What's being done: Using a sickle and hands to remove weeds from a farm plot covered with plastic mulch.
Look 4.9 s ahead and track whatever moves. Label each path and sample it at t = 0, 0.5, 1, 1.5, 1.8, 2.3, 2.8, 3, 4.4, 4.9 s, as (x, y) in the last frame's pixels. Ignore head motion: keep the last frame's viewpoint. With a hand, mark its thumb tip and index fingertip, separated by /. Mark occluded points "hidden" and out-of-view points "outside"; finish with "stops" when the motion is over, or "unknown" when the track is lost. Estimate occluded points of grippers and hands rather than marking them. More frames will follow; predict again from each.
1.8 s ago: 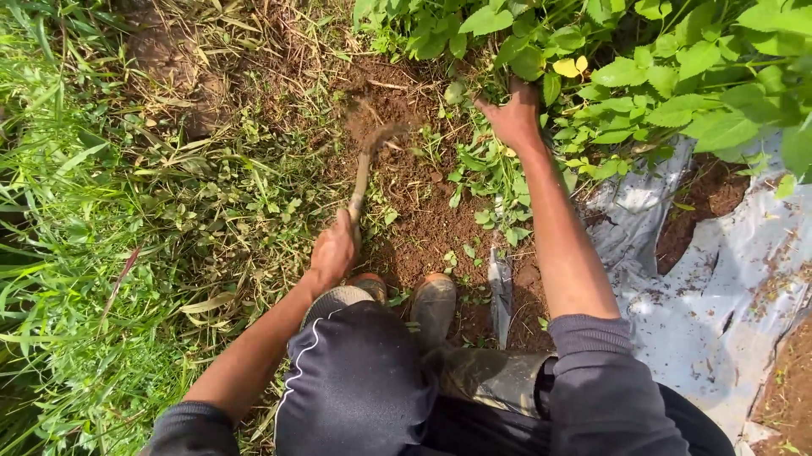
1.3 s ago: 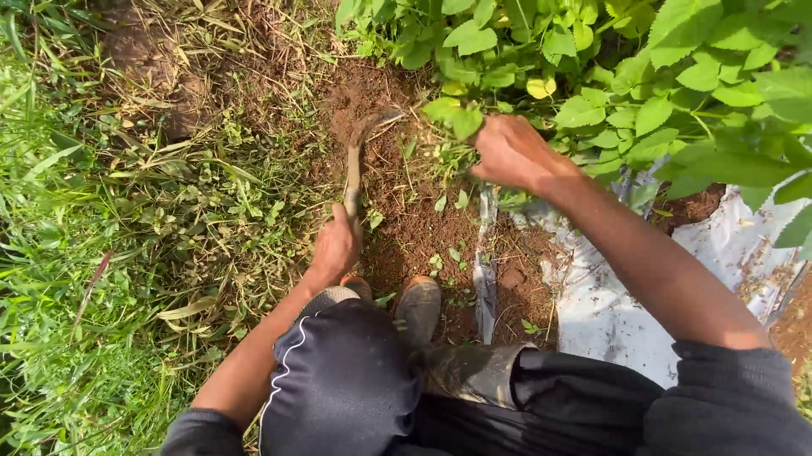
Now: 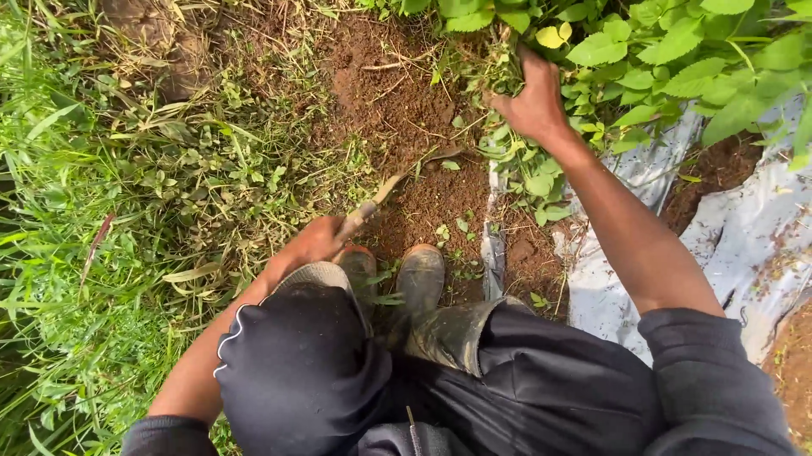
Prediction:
sickle with wooden handle: (368, 209) (273, 166) (339, 121) (320, 142) (342, 148) (325, 152) (282, 77) (263, 31) outside outside
bunch of short leafy weeds: (514, 133) (499, 106) (512, 233) (537, 208) (523, 179) (495, 165) (584, 273) (779, 370) (806, 322) (806, 322)
left hand: (351, 230)/(344, 239) (283, 192)/(291, 207) (353, 157)/(347, 163) (332, 179)/(326, 184) (341, 181)/(332, 185) (330, 185)/(319, 192) (281, 119)/(262, 130) (254, 87)/(237, 79) outside outside
right hand: (486, 92)/(514, 47) (491, 130)/(489, 98) (442, 259)/(444, 266) (442, 200)/(453, 190) (446, 175)/(433, 156) (434, 169)/(417, 135) (530, 245)/(510, 217) (749, 294)/(748, 274) (441, 154)/(431, 151) (460, 22)/(468, 17)

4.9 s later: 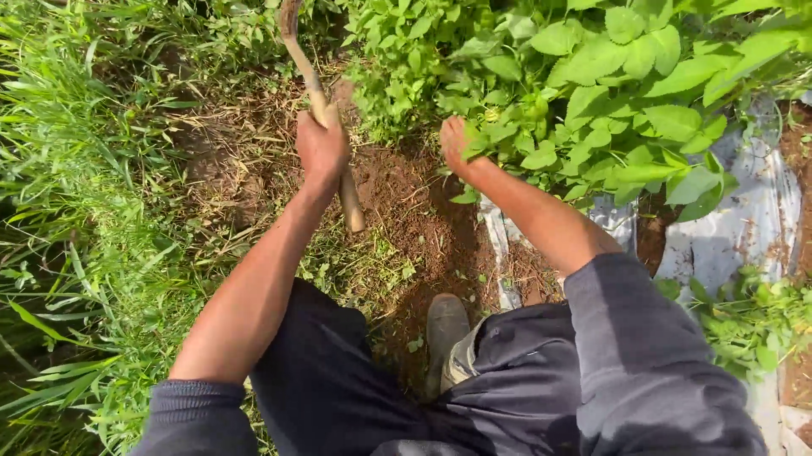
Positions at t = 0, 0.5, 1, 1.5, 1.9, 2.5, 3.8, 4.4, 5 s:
sickle with wooden handle: (313, 89) (376, 196) (417, 224) (441, 236) (434, 202) (435, 209) (458, 243) (469, 255) (466, 259)
bunch of leafy weeds with roots: hidden (465, 164) (471, 159) (469, 153) (470, 162) (472, 169) (475, 167) (479, 176) (488, 186)
left hand: (331, 116)/(329, 121) (385, 210)/(383, 223) (426, 233)/(426, 246) (454, 243)/(455, 256) (446, 214)/(446, 225) (450, 217)/(447, 230) (470, 240)/(470, 252) (485, 260)/(484, 274) (479, 266)/(482, 280)
right hand: (447, 142)/(452, 138) (475, 140)/(475, 126) (494, 142)/(500, 143) (485, 149)/(482, 143) (472, 166)/(473, 157) (464, 162)/(467, 157) (470, 175)/(474, 170) (477, 183)/(479, 183) (482, 189)/(487, 186)

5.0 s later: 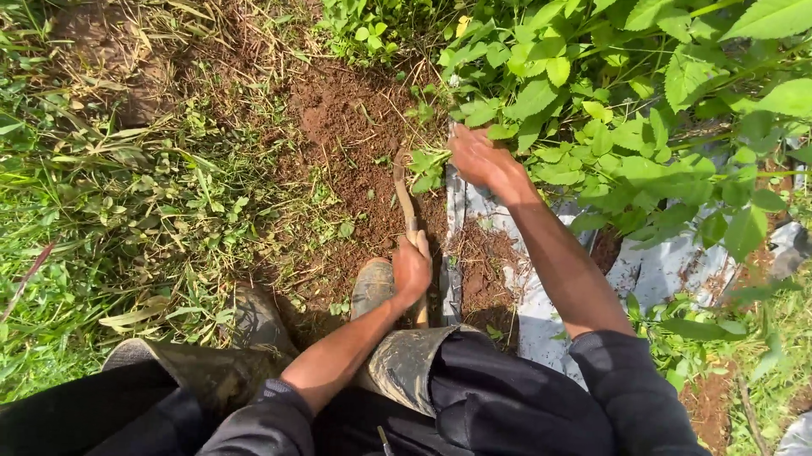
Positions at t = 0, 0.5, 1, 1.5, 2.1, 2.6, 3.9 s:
sickle with wooden handle: (411, 224) (417, 227) (426, 239) (399, 187) (410, 221) (410, 230) (398, 230)
bunch of leafy weeds with roots: (454, 146) (458, 149) (469, 148) (478, 156) (483, 177) (481, 199) (457, 112)
left hand: (423, 236)/(423, 251) (432, 246)/(428, 254) (442, 252)/(438, 261) (416, 200)/(414, 211) (431, 246)/(429, 255) (427, 246)/(425, 252) (411, 239)/(409, 244)
right hand: (447, 146)/(453, 145) (456, 149)/(452, 154) (460, 147)/(460, 155) (467, 157)/(478, 152) (467, 193)/(478, 202) (475, 203)/(479, 216) (454, 114)/(459, 137)

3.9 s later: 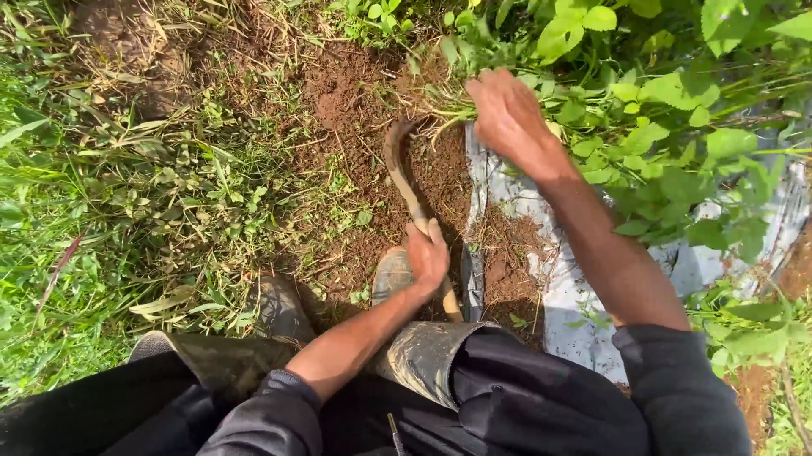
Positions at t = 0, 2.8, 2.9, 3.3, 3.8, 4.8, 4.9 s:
sickle with wooden handle: (417, 213) (331, 212) (321, 205) (294, 163) (290, 164) (361, 135) (335, 125)
bunch of leafy weeds with roots: (480, 86) (500, 51) (499, 49) (497, 45) (472, 88) (753, 304) (743, 284)
left hand: (431, 222)/(428, 227) (307, 227)/(313, 222) (308, 219)/(310, 219) (306, 187)/(303, 194) (316, 181)/(302, 189) (363, 149)/(372, 166) (350, 139)/(342, 150)
right hand: (476, 88)/(481, 113) (513, 61)/(507, 51) (512, 59)/(507, 54) (507, 70)/(503, 76) (487, 118)/(477, 129) outside (789, 283)/outside

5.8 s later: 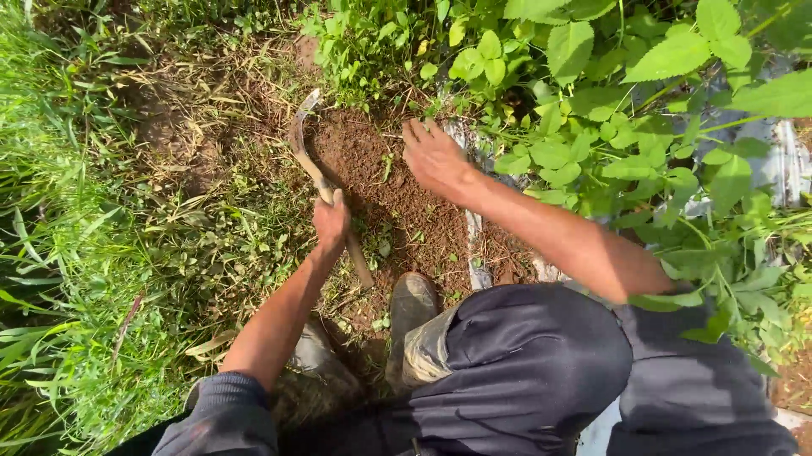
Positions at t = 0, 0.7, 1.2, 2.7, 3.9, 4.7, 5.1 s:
sickle with wooden handle: (322, 185) (370, 192) (444, 205) (496, 177) (493, 171) (466, 172) (469, 180)
bunch of tall long-stemmed weeds: (622, 114) (614, 78) (673, 135) (729, 172) (735, 183) (677, 173) (686, 171)
left hand: (342, 194)/(341, 203) (384, 203)/(377, 205) (441, 222)/(445, 222) (491, 195)/(486, 190) (481, 190)/(463, 177) (468, 197)/(450, 204) (472, 189)/(451, 196)
right hand: (413, 157)/(404, 145) (480, 115)/(496, 67) (599, 159)/(607, 119) (552, 161)/(565, 153) (565, 158)/(560, 165) (571, 158)/(552, 139) (536, 166)/(536, 170)

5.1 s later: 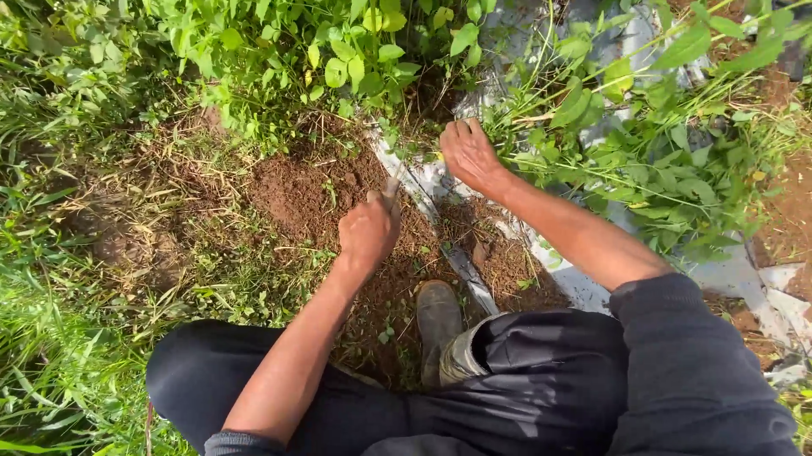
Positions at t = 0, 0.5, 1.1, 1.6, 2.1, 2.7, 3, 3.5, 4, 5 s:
sickle with wooden handle: (391, 187) (377, 243) (386, 187) (404, 194) (384, 230) (402, 190) (401, 197) (407, 207) (404, 191) (397, 202)
bunch of tall long-stemmed weeds: (565, 108) (551, 127) (570, 125) (570, 117) (560, 126) (580, 145) (583, 157) (572, 164) (574, 182) (571, 206)
left hand: (396, 195)/(383, 207) (375, 258)/(361, 272) (394, 206)/(384, 221) (411, 208)/(406, 225) (385, 242)/(372, 254) (404, 209)/(399, 219) (407, 213)/(405, 224) (412, 220)/(410, 233) (415, 210)/(416, 224) (421, 226)/(418, 233)
right hand: (447, 149)/(450, 152) (444, 165)/(449, 167) (458, 148)/(462, 146) (466, 142)/(467, 121) (481, 130)/(466, 126) (456, 171)/(468, 161) (458, 200)/(470, 180) (478, 191)/(465, 163) (492, 155)/(493, 154) (481, 181)/(486, 174)

